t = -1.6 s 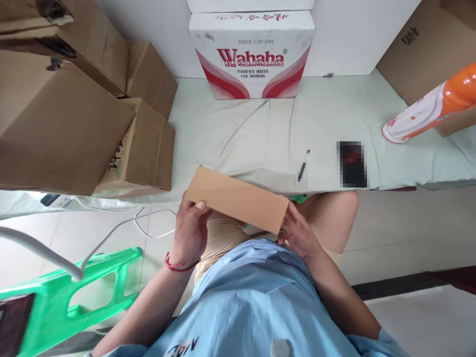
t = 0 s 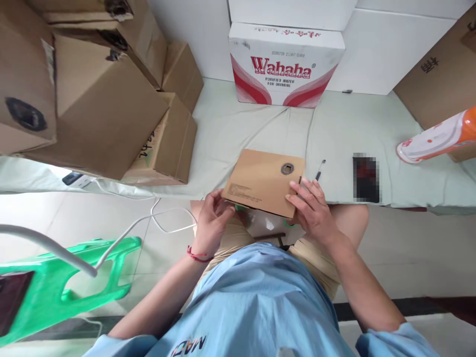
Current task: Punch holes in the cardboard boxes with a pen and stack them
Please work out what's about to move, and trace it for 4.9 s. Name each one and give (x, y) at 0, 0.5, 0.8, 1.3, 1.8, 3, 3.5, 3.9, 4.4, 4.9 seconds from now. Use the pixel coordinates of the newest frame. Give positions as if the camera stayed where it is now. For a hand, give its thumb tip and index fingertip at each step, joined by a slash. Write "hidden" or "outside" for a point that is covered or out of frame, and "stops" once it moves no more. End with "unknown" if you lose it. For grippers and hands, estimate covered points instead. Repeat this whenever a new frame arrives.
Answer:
clear pen with black grip: (320, 171) (319, 175) (344, 169) (310, 164) (307, 163) (307, 164) (309, 165) (311, 166) stops
left hand: (237, 206)/(227, 194) (269, 191)/(274, 185) (276, 187)/(278, 172) (276, 185)/(278, 172) (275, 185)/(277, 180) stops
right hand: (296, 209)/(285, 201) (314, 179)/(320, 186) (327, 170)/(334, 176) (291, 159)/(293, 161) (291, 160)/(291, 164) (289, 163)/(291, 170) (295, 163)/(297, 172) (299, 164)/(299, 171) (300, 164)/(300, 170) (301, 162)/(300, 167)

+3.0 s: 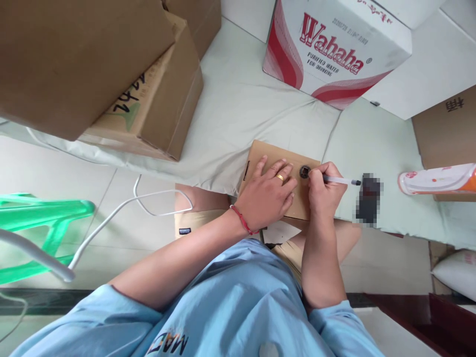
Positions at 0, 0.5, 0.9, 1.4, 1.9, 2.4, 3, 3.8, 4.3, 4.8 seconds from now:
black smartphone: (369, 199) (369, 199) (369, 199) (369, 199) (369, 199) (369, 199) (369, 199) (369, 197) (361, 201) (349, 220)
right hand: (313, 171)/(314, 180) (320, 173)/(320, 184) (323, 175)/(322, 183) (325, 175)/(323, 182) (325, 173)/(322, 177) (321, 170)/(319, 174) (322, 167)/(320, 171) (357, 193)/(387, 189) (345, 202)/(365, 209) (340, 225)/(349, 222)

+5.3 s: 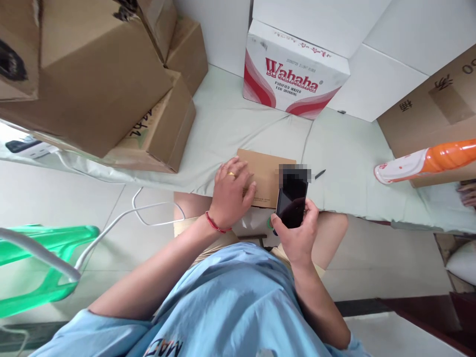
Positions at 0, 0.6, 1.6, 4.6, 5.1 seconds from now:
long taped cardboard box: (19, 50) (19, 50) (19, 50) (288, 206) (288, 207)
black smartphone: (292, 199) (282, 197) (339, 192) hidden (345, 192)
left hand: (254, 182)/(255, 176) (253, 189)/(255, 179) (252, 189)/(255, 180) (240, 216)/(226, 176) (243, 202)/(242, 200)
right hand: (274, 213)/(301, 199) (267, 211)/(295, 197) (328, 195)/(339, 194) (330, 212)/(324, 207) (340, 215)/(320, 210)

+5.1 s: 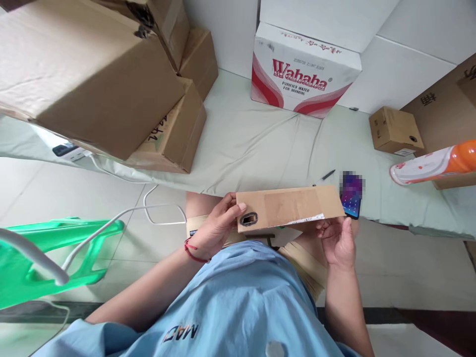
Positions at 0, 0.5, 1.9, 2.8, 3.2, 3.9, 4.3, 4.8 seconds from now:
long taped cardboard box: (290, 208) (287, 214) (297, 209) (296, 194) (285, 196) (286, 197) (284, 186) (288, 186)
left hand: (248, 202)/(248, 199) (241, 197)/(252, 211) (235, 207)/(237, 204) (241, 213)/(244, 198) (230, 204)/(231, 185) (216, 199)/(222, 193) (244, 212)/(235, 180) (256, 209)/(246, 177)
right hand: (348, 217)/(327, 211) (325, 222)/(327, 205) (371, 239)/(346, 219) (345, 225)/(338, 220) (332, 236)/(331, 215) (322, 232)/(340, 207) (324, 203)/(331, 188) (329, 181)/(327, 175)

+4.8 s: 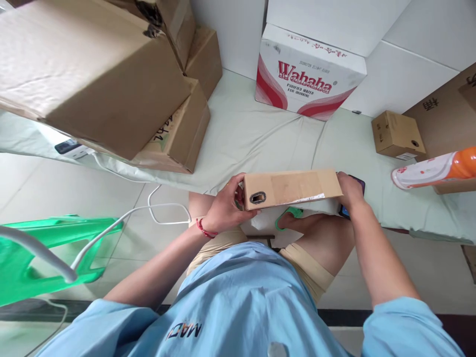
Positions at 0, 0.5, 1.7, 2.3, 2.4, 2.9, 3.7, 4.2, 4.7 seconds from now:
long taped cardboard box: (292, 188) (299, 185) (307, 173) stops
left hand: (260, 211)/(250, 178) (270, 210)/(259, 182) (282, 202)/(266, 174) stops

